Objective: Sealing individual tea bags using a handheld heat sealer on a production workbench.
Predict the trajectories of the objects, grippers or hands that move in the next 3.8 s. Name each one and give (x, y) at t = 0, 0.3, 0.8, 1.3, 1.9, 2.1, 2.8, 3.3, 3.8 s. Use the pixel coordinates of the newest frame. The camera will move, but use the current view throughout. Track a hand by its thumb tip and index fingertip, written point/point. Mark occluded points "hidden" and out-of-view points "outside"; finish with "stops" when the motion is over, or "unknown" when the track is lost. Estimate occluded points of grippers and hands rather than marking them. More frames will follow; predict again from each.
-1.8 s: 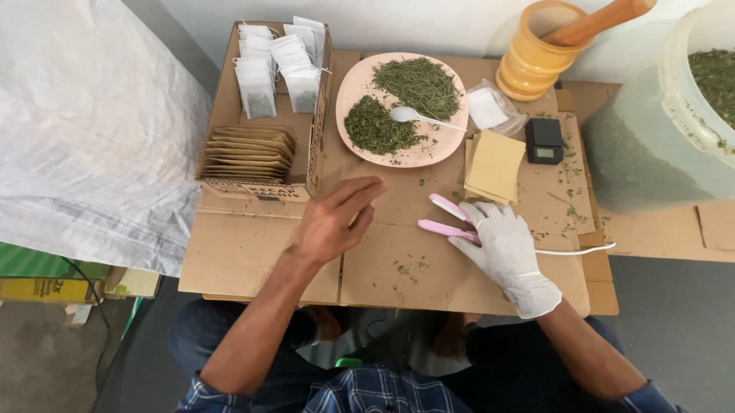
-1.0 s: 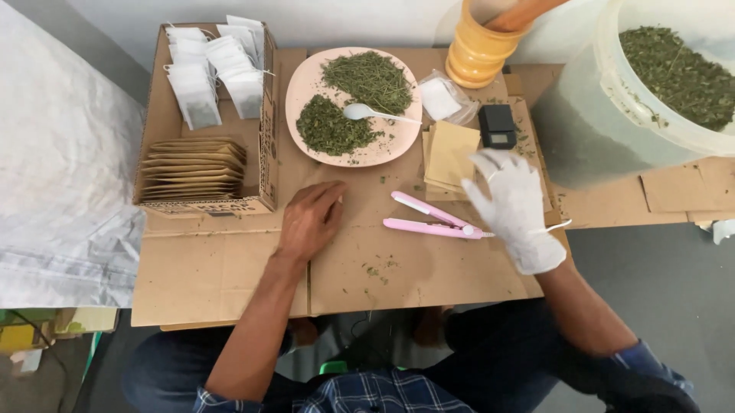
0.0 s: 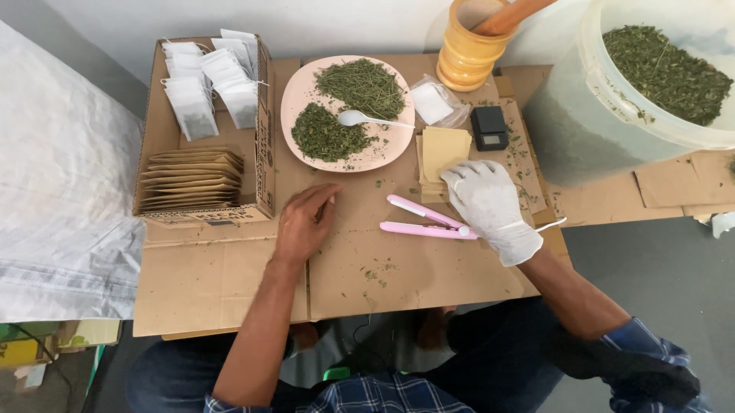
kraft paper envelope: (446, 154) (448, 154) (453, 151) (389, 242) (363, 211) (360, 210) (349, 209) stops
left hand: (329, 198)/(340, 187) (327, 198)/(339, 186) (326, 199)/(338, 186) (312, 176)/(360, 161) (358, 210)/(357, 206) (361, 211)/(357, 205) (359, 207)/(355, 202) (352, 210)/(343, 222) (349, 205)/(339, 217)
right hand: (448, 185)/(446, 175) (448, 188)/(450, 180) (459, 180)/(458, 173) (414, 219)/(409, 203) (409, 165)/(389, 153) (388, 200)/(386, 180) (369, 202)/(373, 188) (365, 198)/(365, 189) (364, 199)/(370, 184)

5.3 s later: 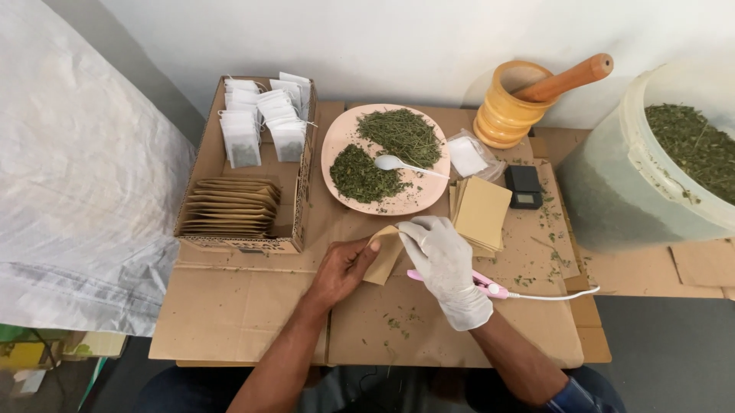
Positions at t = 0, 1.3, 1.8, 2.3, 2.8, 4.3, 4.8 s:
kraft paper envelope: (384, 255) (385, 255) (380, 256) (377, 251) (374, 250) (495, 163) (492, 201)
left hand: (373, 244)/(370, 267) (378, 246)/(361, 274) (376, 245)/(359, 273) (372, 240)/(361, 267) (365, 242)/(371, 257) (376, 248)/(383, 217) (379, 246)/(387, 224)
right hand: (400, 233)/(397, 232) (400, 236)/(406, 229) (396, 239)/(402, 232) (383, 238)/(392, 224) (390, 239)/(394, 229) (529, 213)/(517, 171) (490, 221)/(496, 221)

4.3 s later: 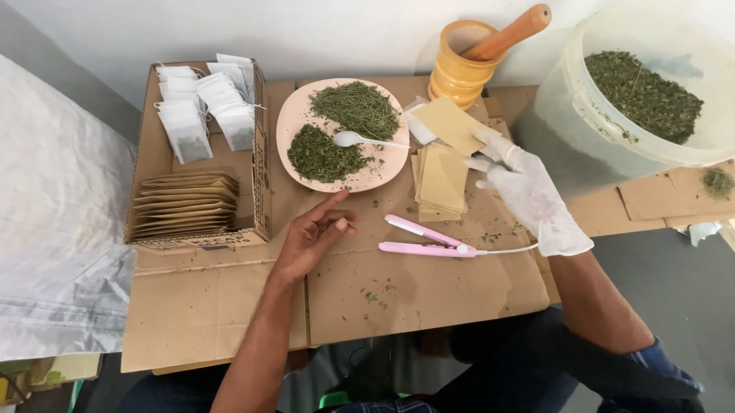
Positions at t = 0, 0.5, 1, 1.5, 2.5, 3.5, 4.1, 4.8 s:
kraft paper envelope: (451, 125) (454, 164) (445, 168) (442, 169) (444, 174) stops
white tea bag with string: (186, 133) (186, 133) (186, 133) (186, 133) hidden (338, 177) (402, 197) (406, 197)
left hand: (344, 224)/(347, 193) (347, 223)/(353, 200) (344, 226)/(352, 204) (194, 139)/(199, 122) (229, 125)/(220, 133) (334, 185)/(327, 184) (409, 207)/(389, 199) (418, 237)/(382, 177)
right hand: (488, 170)/(473, 130) (454, 183)/(459, 184) (429, 195)/(437, 190) (430, 193)/(437, 178) (409, 211)/(409, 199) (382, 231)/(377, 207) (412, 213)/(413, 200) (413, 211)/(411, 197)

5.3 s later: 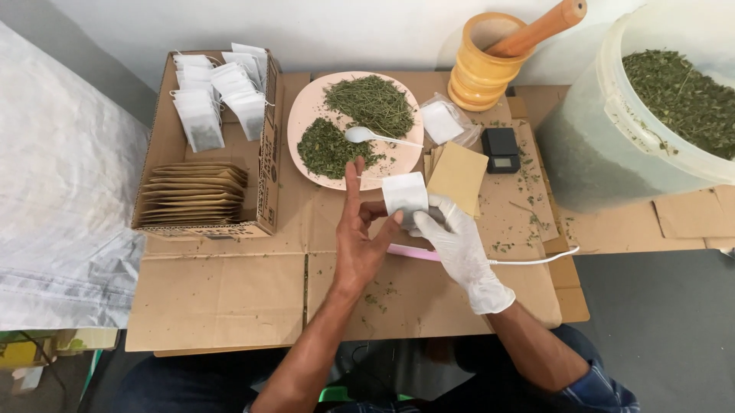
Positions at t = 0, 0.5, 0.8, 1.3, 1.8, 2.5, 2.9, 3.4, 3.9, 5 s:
pink handheld heat sealer: (423, 251) (423, 251) (422, 248) (434, 232) (404, 234) (405, 239) (408, 241) (428, 245) (412, 247) (412, 247)
white tea bag with string: (405, 200) (366, 199) (360, 207) (365, 223) (354, 233) (354, 230) (352, 228) (348, 227) (359, 230) (379, 222)
left hand: (403, 216)/(347, 164) (354, 209)/(316, 153) (351, 215)/(312, 160) (358, 232)/(326, 173) (365, 234)/(342, 178) (362, 230)/(335, 175) (357, 226)/(325, 170) (347, 223)/(316, 168) (360, 229)/(330, 165) (377, 242)/(343, 190)
right hand: (413, 212)/(412, 197) (440, 272)/(451, 231) (432, 270)/(439, 236) (430, 249)/(443, 206) (407, 250)/(413, 220) (412, 253)/(421, 230) (415, 257)/(424, 231) (431, 263)/(437, 227) (413, 248)/(426, 210) (384, 210)/(383, 206)

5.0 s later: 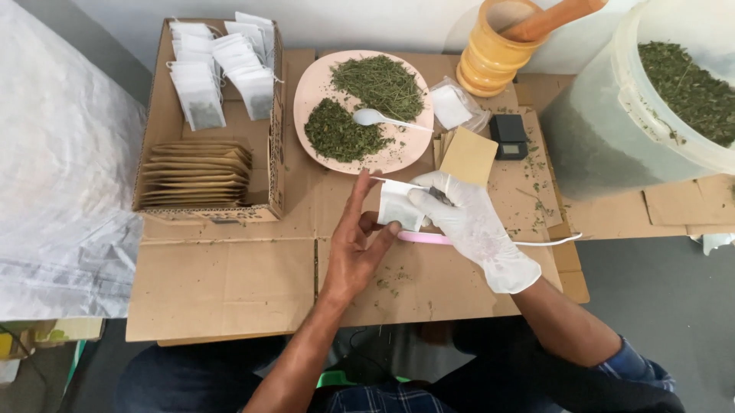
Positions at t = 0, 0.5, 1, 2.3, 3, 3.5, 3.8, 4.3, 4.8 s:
pink handheld heat sealer: (431, 236) (431, 236) (442, 231) (436, 218) (429, 213) stops
white tea bag with string: (401, 205) (388, 208) (387, 210) (404, 224) (399, 221) stops
left hand: (396, 226)/(363, 172) (380, 228)/(347, 157) (375, 230)/(353, 164) (385, 244)/(379, 182) (381, 243)/(374, 182) (379, 237)/(369, 178) (380, 236)/(372, 178) (383, 234)/(374, 177) (388, 233)/(373, 175)
right hand: (405, 193)/(402, 190) (444, 216)/(447, 199) (439, 251)/(447, 216) (429, 223)/(426, 214) (421, 219)/(423, 212) (420, 217)/(423, 203) (418, 227)/(423, 207) (417, 226)/(421, 211) (415, 227)/(419, 212)

